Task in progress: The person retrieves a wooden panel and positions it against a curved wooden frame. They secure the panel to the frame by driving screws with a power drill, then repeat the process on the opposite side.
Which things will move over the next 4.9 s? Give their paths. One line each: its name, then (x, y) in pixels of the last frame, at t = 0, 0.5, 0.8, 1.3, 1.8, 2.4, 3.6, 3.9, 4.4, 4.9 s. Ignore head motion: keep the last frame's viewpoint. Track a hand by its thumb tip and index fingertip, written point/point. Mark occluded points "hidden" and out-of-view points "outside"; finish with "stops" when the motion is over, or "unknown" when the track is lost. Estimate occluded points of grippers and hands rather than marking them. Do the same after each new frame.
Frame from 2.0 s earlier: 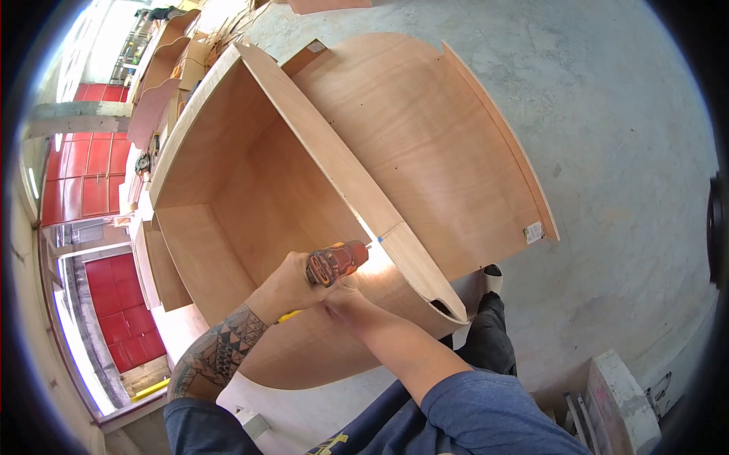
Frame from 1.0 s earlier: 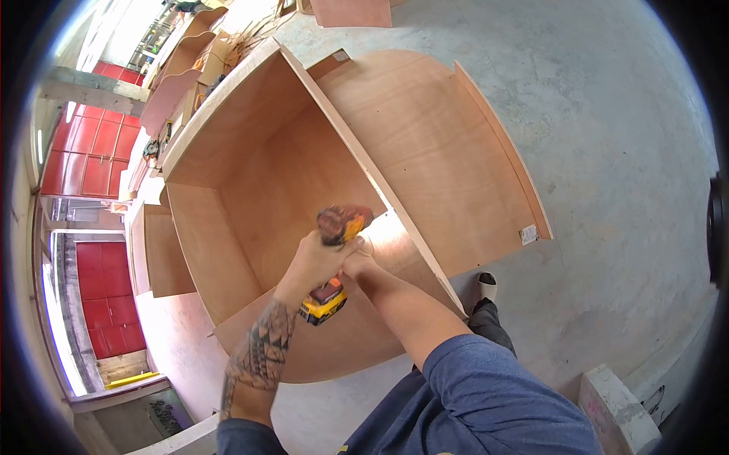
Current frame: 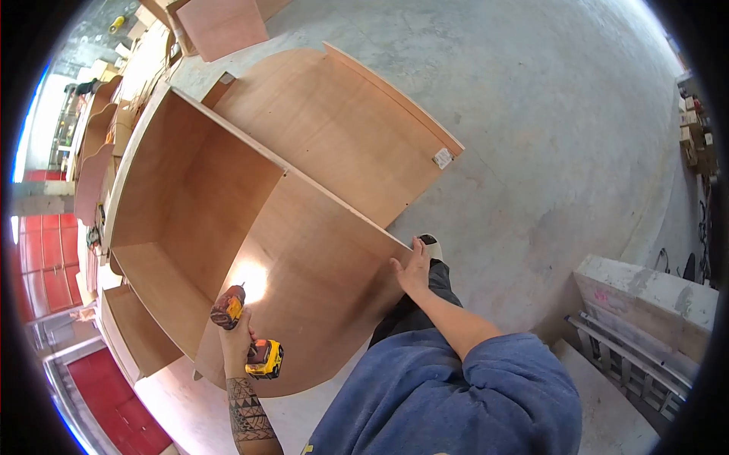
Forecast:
yellow and red cordless drill: (239, 324) (245, 321) (248, 324) (246, 327) (246, 325) (244, 324) (241, 354) (242, 354) (233, 353) (232, 350)
thin plywood panel: (308, 279) (316, 278) (310, 279) (314, 282) (313, 282) (314, 281) (314, 251) (323, 247) stops
left hand: (247, 309)/(247, 315) (255, 307)/(253, 312) (256, 309)/(254, 313) (253, 314)/(253, 320) (254, 312)/(253, 319) (252, 312)/(253, 319) (233, 340)/(240, 346) stops
right hand: (392, 257)/(410, 235) (395, 250)/(397, 242) (397, 253)/(401, 240) (405, 259)/(411, 247) (405, 259)/(409, 249) (403, 263)/(409, 249) (407, 220)/(408, 206) (417, 219)/(416, 204) (423, 219)/(420, 207) (422, 220)/(425, 210)

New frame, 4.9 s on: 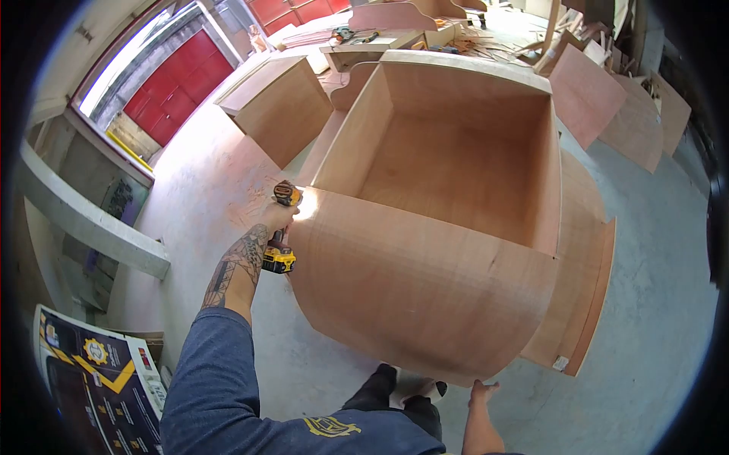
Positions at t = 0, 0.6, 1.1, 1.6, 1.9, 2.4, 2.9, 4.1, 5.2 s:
yellow and red cordless drill: (285, 214) (279, 205) (260, 203) (261, 185) (255, 183) (248, 193) (232, 213) (268, 225) (231, 215)
thin plywood panel: (421, 287) (377, 260) (347, 240) (344, 236) (353, 232) (334, 237) (318, 230) (315, 236) (386, 280)
left hand: (299, 210)/(294, 218) (283, 209)/(278, 214) (275, 217)/(277, 213) (279, 203)/(282, 189) (281, 206)/(278, 179) (282, 212)/(275, 186) (254, 224)/(253, 221) (279, 245)/(274, 243) (252, 293)/(255, 283)
right hand: (480, 379)/(491, 378) (323, 187)/(330, 186) (321, 187)/(328, 191) (318, 185)/(326, 190) (322, 188)/(331, 194) (324, 187)/(331, 191) (320, 187)/(329, 192) (316, 185)/(327, 190) (455, 400)/(476, 397)

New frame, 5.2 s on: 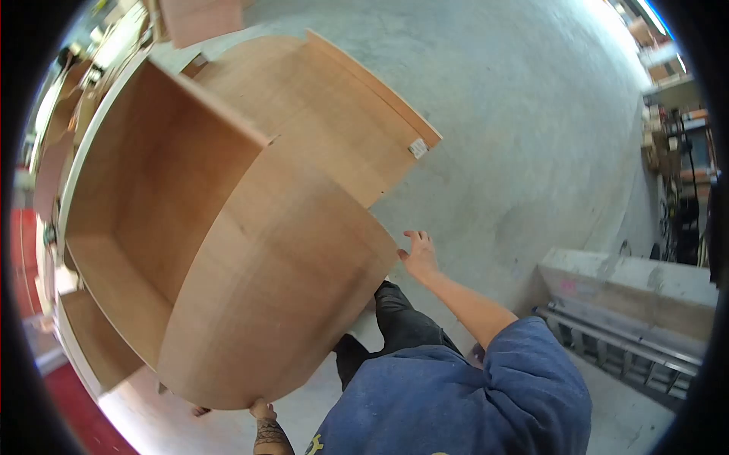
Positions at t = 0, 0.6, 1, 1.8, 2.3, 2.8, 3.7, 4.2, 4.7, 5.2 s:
thin plywood panel: (273, 279) (273, 291) (270, 293) (275, 294) (275, 293) (278, 290) (279, 291) (278, 291) (258, 293) (214, 353)
left hand: (272, 405)/(263, 400) (255, 409)/(247, 406) (254, 407)/(244, 411) (249, 402)/(244, 400) (252, 400)/(247, 398) (253, 397)/(249, 396) (243, 384)/(240, 382) (230, 384)/(228, 381) (239, 396)/(226, 395) (240, 394)/(231, 406)
right hand: (396, 255)/(401, 236) (384, 261)/(388, 246) (390, 258)/(397, 245) (386, 255)/(386, 244) (387, 252)/(386, 246) (388, 253)/(385, 246) (389, 258)/(387, 246) (387, 256)/(387, 246) (320, 269)/(322, 247) (162, 364)/(165, 350)

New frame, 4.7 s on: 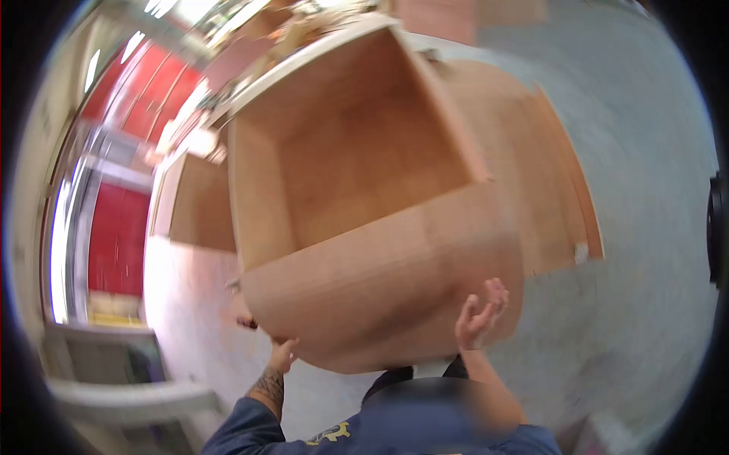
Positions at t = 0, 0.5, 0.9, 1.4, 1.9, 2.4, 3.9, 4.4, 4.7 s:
thin plywood panel: (387, 279) (319, 297) (292, 314) (290, 309) (294, 305) (304, 297) (291, 308) (286, 302) (285, 304)
left hand: (298, 341)/(284, 330) (302, 341)/(279, 341) (283, 345)/(285, 338) (311, 319)/(301, 319) (287, 286)/(282, 286) (297, 269)/(292, 268) (241, 317)/(244, 317) stops
right hand: (475, 298)/(491, 283) (256, 266)/(269, 259) (261, 260)/(278, 260) (263, 261)/(280, 260) (261, 262)/(278, 265) stops

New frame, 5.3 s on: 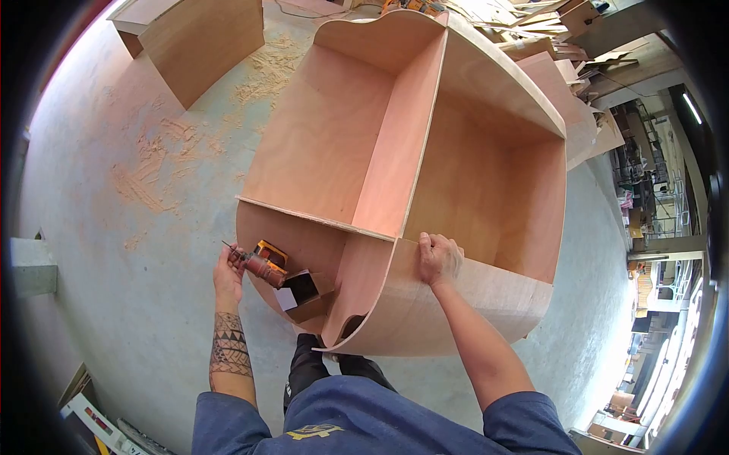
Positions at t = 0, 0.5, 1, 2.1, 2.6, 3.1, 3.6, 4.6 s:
yellow and red cordless drill: (264, 263) (265, 266) (262, 266) (389, 263) (392, 262) (400, 262) (430, 244) (426, 245)
thin plywood panel: (439, 303) (454, 292) (467, 299) (477, 309) stops
small black screw: (226, 243) (223, 249) (236, 210) (409, 245) (409, 244) (412, 245) (421, 248) hidden
left hand: (228, 250)/(235, 247) (286, 269)/(265, 262) (272, 267)/(264, 260) (381, 277)/(374, 258) (384, 277)/(376, 255) (394, 275)/(386, 250) (422, 262)/(406, 240) (418, 261)/(400, 243)

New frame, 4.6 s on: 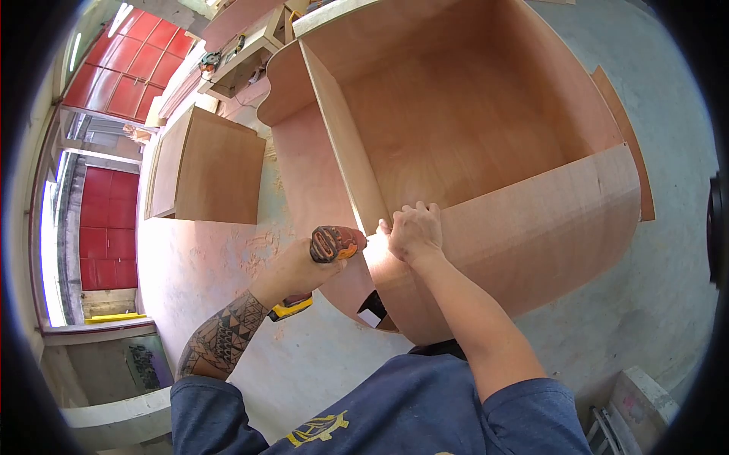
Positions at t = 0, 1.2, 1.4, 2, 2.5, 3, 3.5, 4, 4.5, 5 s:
yellow and red cordless drill: (330, 250) (330, 252) (316, 277) (314, 307) (304, 323) (317, 268) (329, 258) (335, 241) (327, 245) (321, 246)
thin plywood panel: (507, 245) (505, 248) (500, 257) (440, 267) (440, 264) (479, 259) (492, 251) (501, 251) stops
left hand: (342, 262)/(335, 254) (346, 265)/(340, 250) (335, 287)/(326, 268) (320, 300)/(313, 301) (303, 316)/(308, 315) (325, 281)/(324, 264) (333, 271)/(332, 259) (328, 261)/(325, 254) (332, 271)/(321, 259) (331, 268)/(319, 254)
right hand: (384, 220)/(403, 228) (385, 222)/(403, 227) (386, 222)/(403, 229) (371, 235)/(390, 221) (376, 231)/(398, 230) stops

